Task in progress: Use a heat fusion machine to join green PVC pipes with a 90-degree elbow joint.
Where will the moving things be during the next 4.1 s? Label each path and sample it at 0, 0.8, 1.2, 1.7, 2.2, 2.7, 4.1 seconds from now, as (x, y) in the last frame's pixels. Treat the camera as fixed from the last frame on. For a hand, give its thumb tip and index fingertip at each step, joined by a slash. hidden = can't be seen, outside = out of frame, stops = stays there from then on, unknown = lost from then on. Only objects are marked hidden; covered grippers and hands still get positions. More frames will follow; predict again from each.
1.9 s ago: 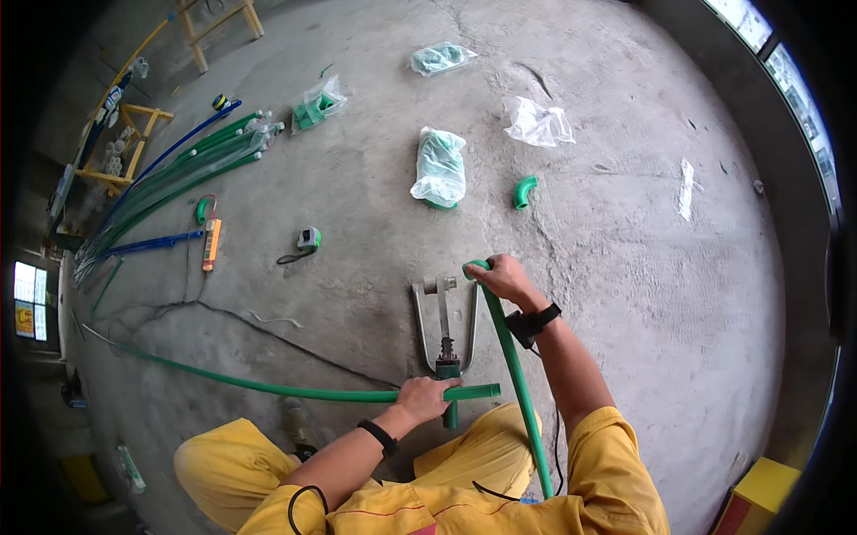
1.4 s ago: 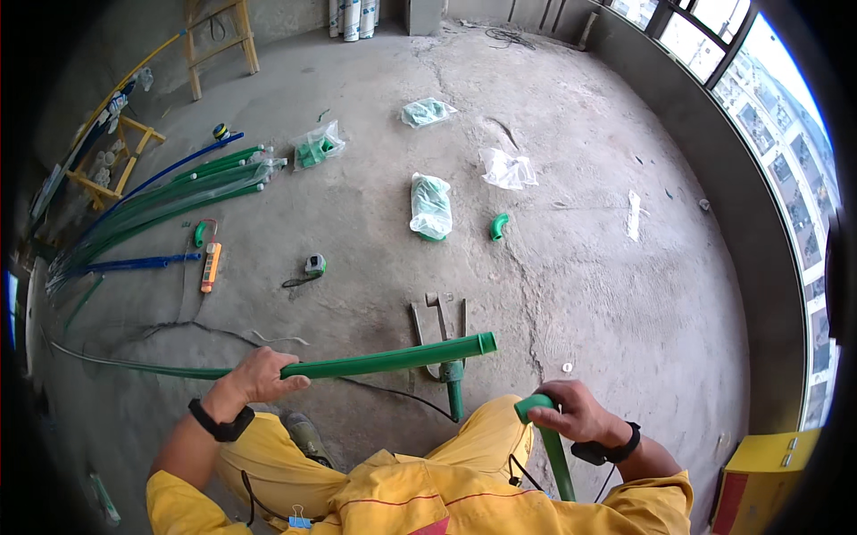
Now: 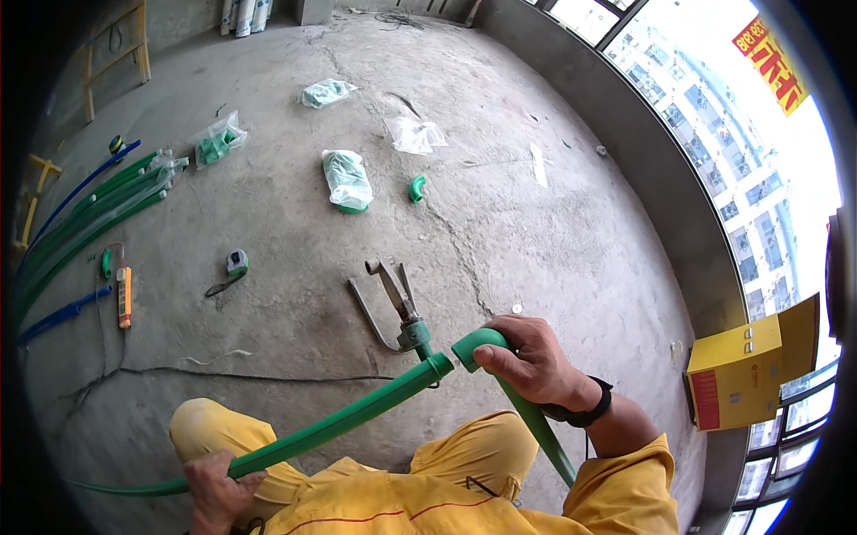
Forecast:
long green pipe: (274, 452) (280, 452) (282, 451) (297, 444) (302, 443) (294, 443) (293, 440)
green pipe with elbow fitting: (533, 419) (521, 418) (518, 410) (489, 399) (462, 402) (454, 400) (482, 408)
left hand: (269, 474)/(230, 477) (269, 472)/(230, 475) (271, 471)/(234, 474) (276, 459)/(242, 466) (275, 457)/(238, 459) (271, 456)/(234, 454) (296, 453)/(261, 450)
right hand: (475, 356)/(477, 351) (463, 354)/(467, 348) (457, 343)/(461, 340) (446, 319)/(443, 332) (426, 324)/(439, 342) (422, 311)/(429, 335) (415, 277)/(410, 349)

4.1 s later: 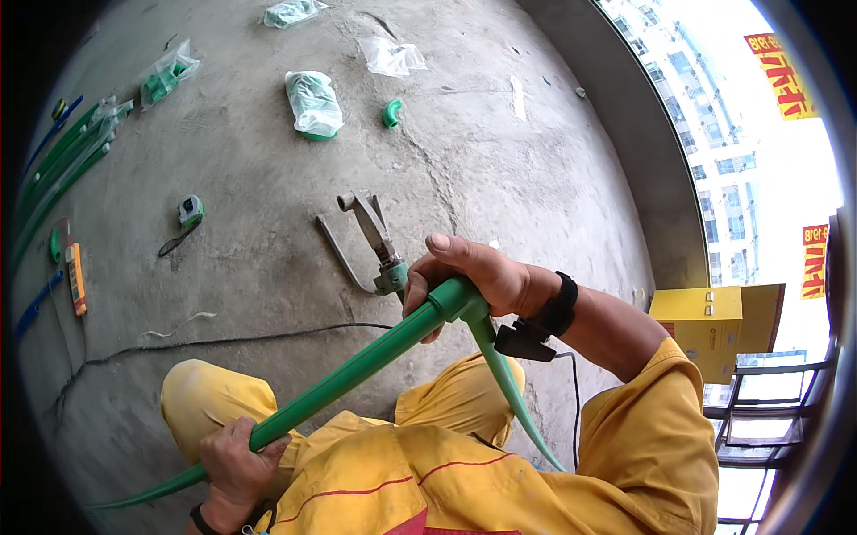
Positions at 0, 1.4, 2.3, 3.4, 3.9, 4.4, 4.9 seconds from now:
long green pipe: (284, 421) (273, 265) (309, 289) (260, 232) (263, 230) (270, 225) (275, 224)
green pipe with elbow fitting: (508, 381) (595, 230) (551, 251) (421, 220) (419, 215) (414, 209) (432, 227)
left hand: (292, 437)/(251, 439) (326, 273)/(258, 296) (354, 282)/(293, 305) (267, 236)/(249, 231) (269, 233)/(251, 230) (281, 225)/(260, 227) (278, 227)/(257, 229)
right hand: (426, 229)/(415, 311) (512, 62)/(492, 135) (476, 126)/(473, 170) (375, 166)/(392, 175) (373, 165)/(393, 172) (376, 171)/(394, 163) (371, 170)/(386, 167)

